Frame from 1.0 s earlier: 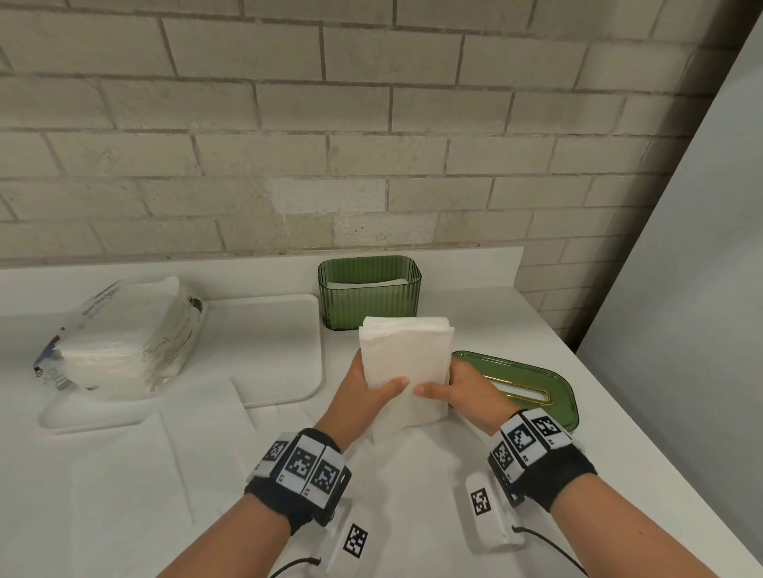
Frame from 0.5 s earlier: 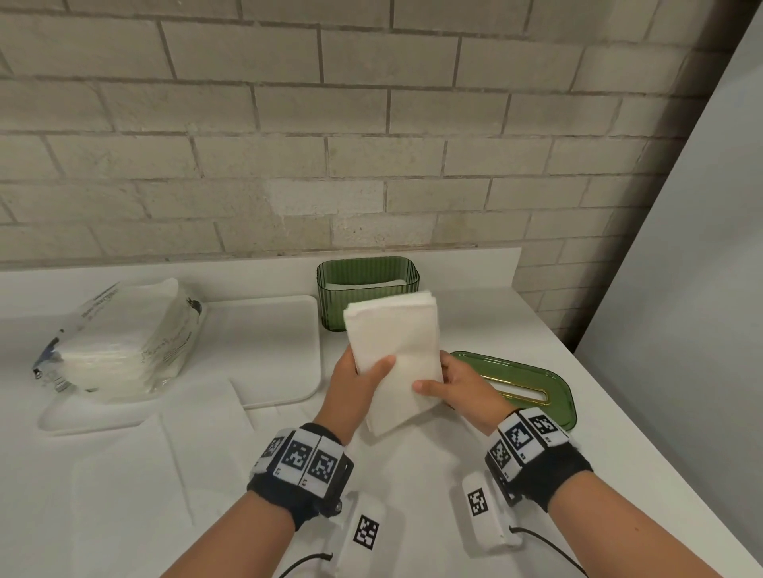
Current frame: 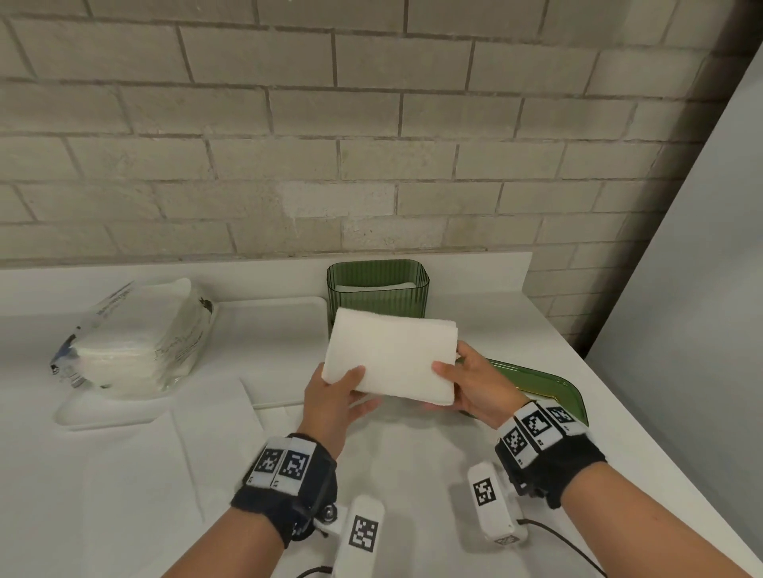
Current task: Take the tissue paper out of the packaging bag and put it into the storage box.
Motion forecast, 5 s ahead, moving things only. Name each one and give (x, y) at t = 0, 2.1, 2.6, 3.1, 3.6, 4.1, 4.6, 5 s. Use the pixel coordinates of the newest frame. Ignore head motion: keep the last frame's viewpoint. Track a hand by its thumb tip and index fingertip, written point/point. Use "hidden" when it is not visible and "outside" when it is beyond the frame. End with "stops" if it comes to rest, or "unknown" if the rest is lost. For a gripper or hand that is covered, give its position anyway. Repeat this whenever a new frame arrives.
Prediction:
stack of white tissues: (391, 355) hidden (375, 290) stops
white tissue sheets: (131, 495) (131, 495) (131, 495) (114, 471) (101, 503) (89, 548) (90, 569) (111, 560)
white tissue sheet: hidden hidden (286, 573) (286, 573) (286, 573) outside (356, 535) (323, 521)

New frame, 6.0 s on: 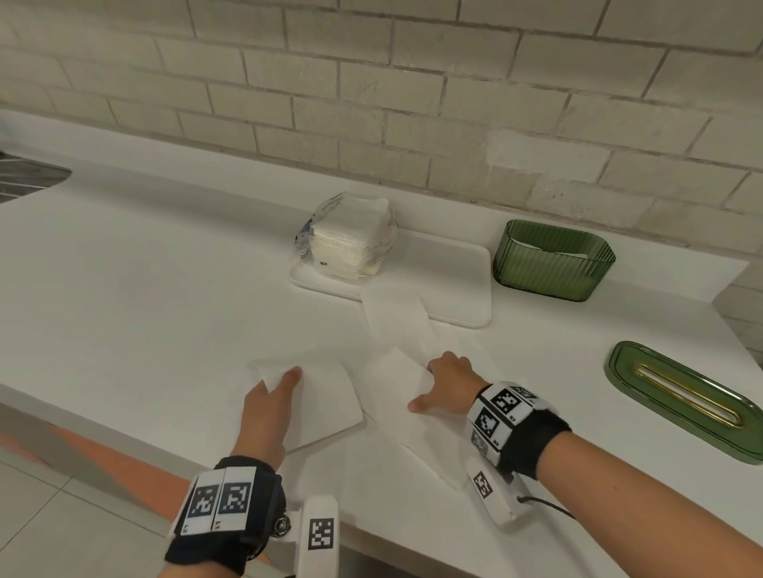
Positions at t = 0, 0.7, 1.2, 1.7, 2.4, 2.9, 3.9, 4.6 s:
white tissue sheets: (315, 400) (368, 374) (317, 390) (318, 391) (387, 377) (387, 402) (367, 395) (377, 386)
white tissue sheet: (411, 405) (375, 375) (330, 396) (328, 399) (391, 383) (389, 407) (373, 402) (381, 393)
white tissue sheet: (397, 319) (397, 319) (396, 323) (402, 299) (523, 414) (519, 401) (475, 321) (446, 343)
left hand: (299, 364)/(297, 369) (329, 333)/(363, 330) (308, 368)/(312, 363) (307, 366)/(312, 363) (379, 356)/(379, 350) (374, 381)/(375, 372) (349, 375)/(350, 363) (365, 365)/(370, 356)
right hand: (407, 404)/(429, 374) (382, 333)/(386, 327) (407, 318)/(433, 317) (403, 302)/(415, 301) (528, 401)/(538, 398) (532, 413)/(551, 394) (484, 322)/(486, 312) (449, 352)/(460, 343)

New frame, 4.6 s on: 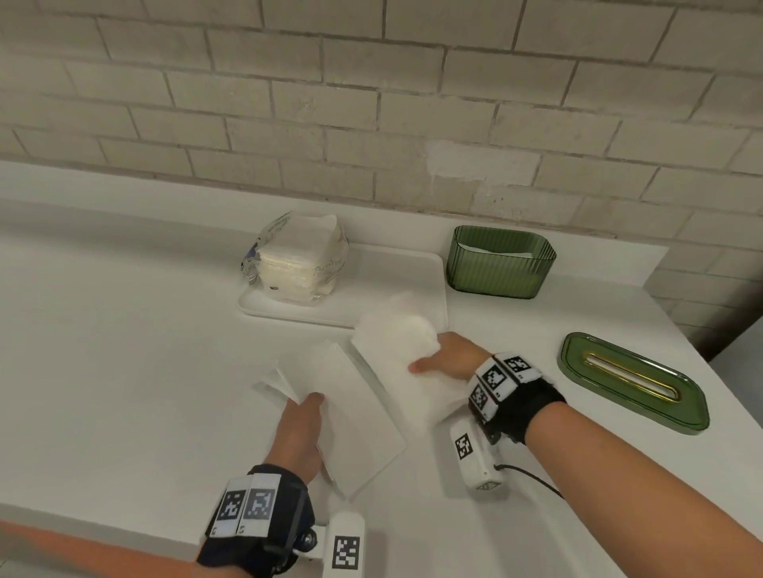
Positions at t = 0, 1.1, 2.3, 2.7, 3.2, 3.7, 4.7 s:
white tissue sheets: (340, 411) (485, 370) (508, 351) (504, 367) (504, 333) (521, 337) (503, 338)
left hand: (323, 393)/(329, 381) (496, 358)/(492, 340) (484, 348)/(476, 333) (488, 371)/(481, 350) (499, 347)/(481, 330) (494, 350)/(487, 340) (506, 330)/(498, 324)
right hand: (409, 367)/(419, 355) (495, 382)/(483, 345) (542, 355)/(534, 335) (534, 382)/(525, 359) (538, 356)/(534, 342) (539, 320)/(534, 305) (522, 374)/(517, 353)

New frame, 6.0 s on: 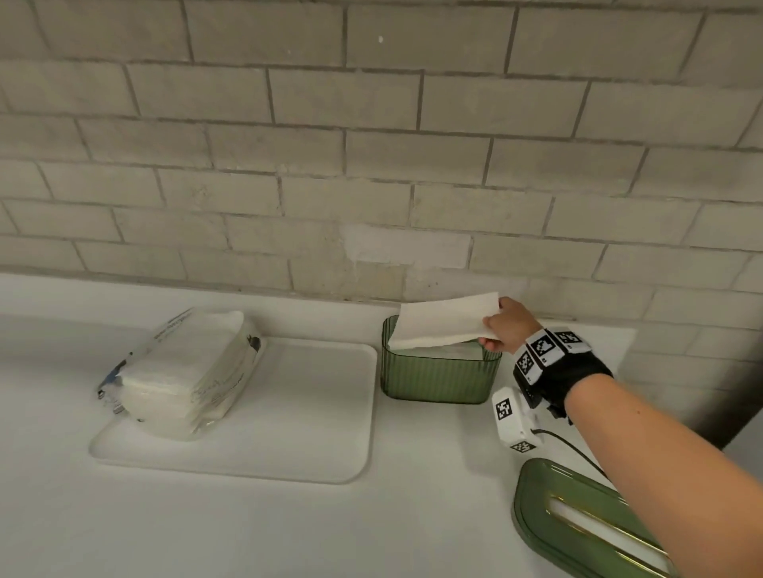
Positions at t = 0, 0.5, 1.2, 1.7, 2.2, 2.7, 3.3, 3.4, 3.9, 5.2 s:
green ribbed storage box: (439, 367) (439, 367) hidden hidden (387, 525) (377, 519) (382, 522) (385, 523) (389, 526) (385, 531)

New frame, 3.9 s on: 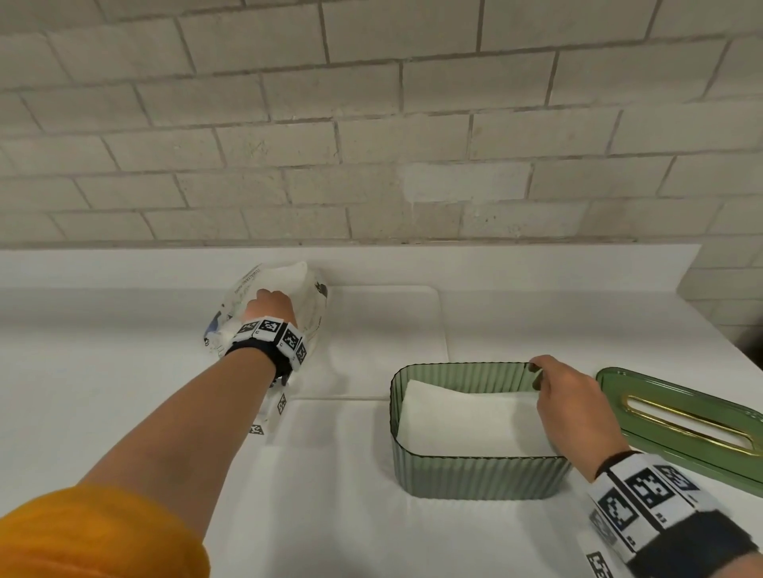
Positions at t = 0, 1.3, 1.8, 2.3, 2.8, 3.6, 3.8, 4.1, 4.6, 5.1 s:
stack of white tissues: hidden (460, 342) (474, 364) (485, 408) (477, 420) stops
left hand: (280, 318)/(272, 307) (424, 338)/(438, 317) (415, 341)/(380, 310) (433, 394)/(434, 344) (442, 443)/(457, 398) (431, 368)/(437, 350) (328, 286)/(332, 290) (303, 315)/(277, 313) (286, 318)/(283, 321) (281, 315)/(276, 319)
right hand: (553, 380)/(531, 362) (518, 310)/(494, 314) (536, 357)/(521, 361) (543, 395)/(545, 357) (515, 433)/(487, 385) (521, 361)/(504, 342) (541, 361)/(526, 356) (542, 360)/(525, 381) (543, 361)/(528, 385) (544, 360)/(534, 387)

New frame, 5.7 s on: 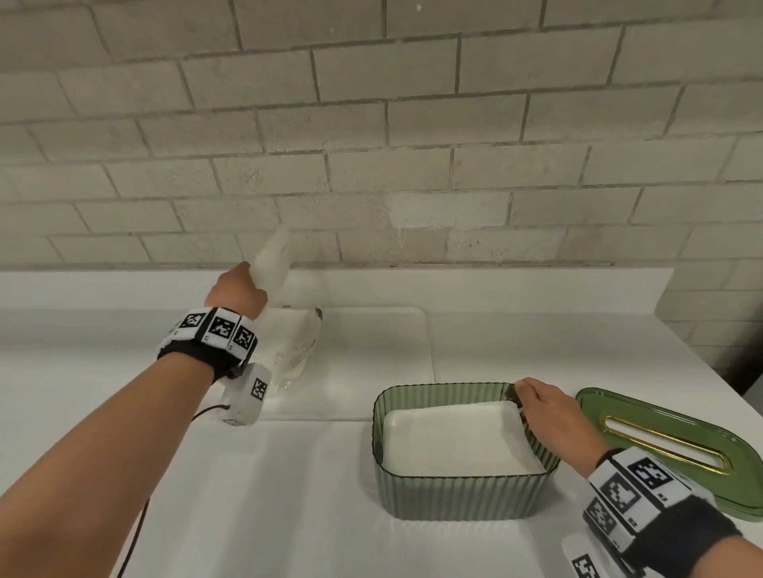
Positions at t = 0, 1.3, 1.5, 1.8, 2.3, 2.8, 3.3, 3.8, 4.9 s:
stack of white tissues: (271, 262) (463, 392) (469, 422) (466, 424) (479, 424) (478, 423) (473, 429) (465, 433) (457, 435)
left hand: (256, 293)/(250, 282) (416, 366)/(383, 327) (426, 398)/(407, 352) (426, 403)/(422, 349) (444, 451)/(454, 418) (458, 453)/(444, 424) (450, 458)/(454, 409) (422, 457)/(451, 412) (290, 350)/(274, 356)
right hand: (521, 379)/(506, 402) (514, 383)/(514, 354) (516, 411)/(525, 361) (513, 411)/(517, 360) (515, 414)/(513, 378) (526, 396)/(512, 380) (499, 427)/(495, 403) (502, 459)/(477, 414) (527, 383)/(513, 400)

